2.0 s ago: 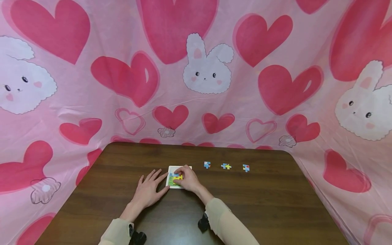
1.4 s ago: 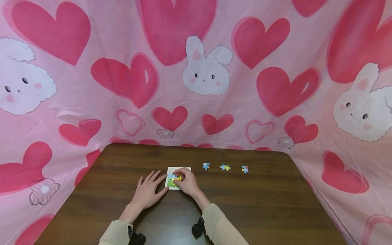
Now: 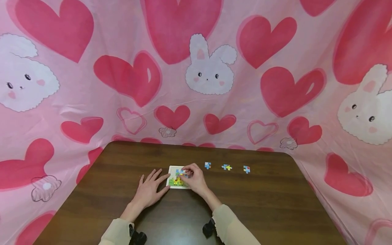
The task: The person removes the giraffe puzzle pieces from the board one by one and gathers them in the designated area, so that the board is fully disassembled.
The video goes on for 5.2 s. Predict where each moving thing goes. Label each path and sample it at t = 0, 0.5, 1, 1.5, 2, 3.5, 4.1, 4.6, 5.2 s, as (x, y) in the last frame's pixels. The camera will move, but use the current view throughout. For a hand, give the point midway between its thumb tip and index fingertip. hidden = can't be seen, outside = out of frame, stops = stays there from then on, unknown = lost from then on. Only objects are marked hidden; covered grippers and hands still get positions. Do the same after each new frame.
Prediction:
blue puzzle piece with green and yellow corners: (180, 172) (197, 174) (207, 180) stops
yellow and blue giraffe neck puzzle piece: (179, 177) (179, 177) (179, 177) (179, 177) (179, 177) (179, 175) (181, 175) (188, 170) (217, 176)
right hand: (179, 176) (197, 178) (207, 183) (207, 185) (201, 181) (177, 178) (178, 177) (187, 172) (215, 178)

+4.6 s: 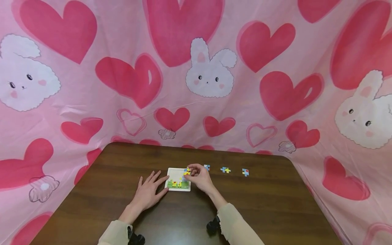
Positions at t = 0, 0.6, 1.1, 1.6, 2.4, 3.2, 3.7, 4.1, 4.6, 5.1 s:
yellow and blue giraffe neck puzzle piece: (187, 172) (216, 178) (227, 185) stops
pale blue puzzle piece with yellow tab: (184, 180) (184, 180) (184, 180) (184, 180) (184, 180) (185, 179) (185, 178) (186, 176) (204, 176) (234, 183)
right hand: (186, 174) (214, 181) (226, 187) (224, 187) (188, 180) (186, 181) (186, 180) (187, 179) (206, 179) (236, 187)

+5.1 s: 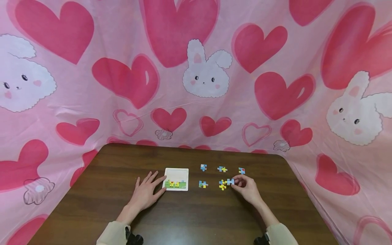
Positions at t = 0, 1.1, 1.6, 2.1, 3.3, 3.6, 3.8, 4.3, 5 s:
pale blue puzzle piece with yellow tab: (230, 182) hidden (242, 188) stops
green corner puzzle piece with yellow patch: (168, 184) (168, 184) (168, 184) (168, 184) (168, 185) (169, 184) (169, 183) (173, 184) (183, 186)
right hand: (233, 185) (223, 183) (179, 186) (169, 189) (168, 187) (168, 187) (168, 186) (168, 185) (182, 190)

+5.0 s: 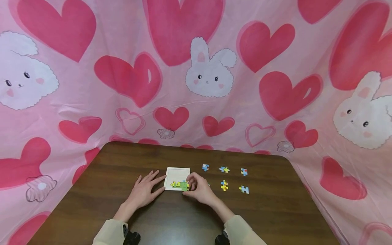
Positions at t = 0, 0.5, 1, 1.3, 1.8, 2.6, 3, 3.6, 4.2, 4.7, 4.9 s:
green corner puzzle piece with yellow patch: (185, 186) (201, 200) (202, 204) stops
green and yellow giraffe legs puzzle piece: (176, 185) (176, 185) (176, 185) (176, 185) (176, 185) (178, 184) (188, 188) (215, 202) (225, 207) stops
right hand: (184, 190) (200, 204) (199, 204) (191, 193) (176, 190) (177, 188) (188, 192) (216, 206) (226, 210) (212, 197) (202, 192)

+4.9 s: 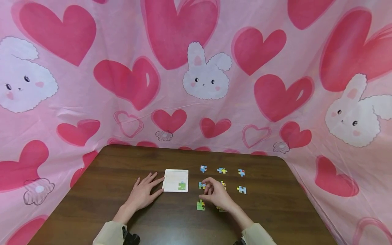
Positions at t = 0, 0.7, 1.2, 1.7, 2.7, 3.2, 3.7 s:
right hand: (201, 193) (182, 188) (181, 190) (180, 189) (178, 189) (182, 188) unknown

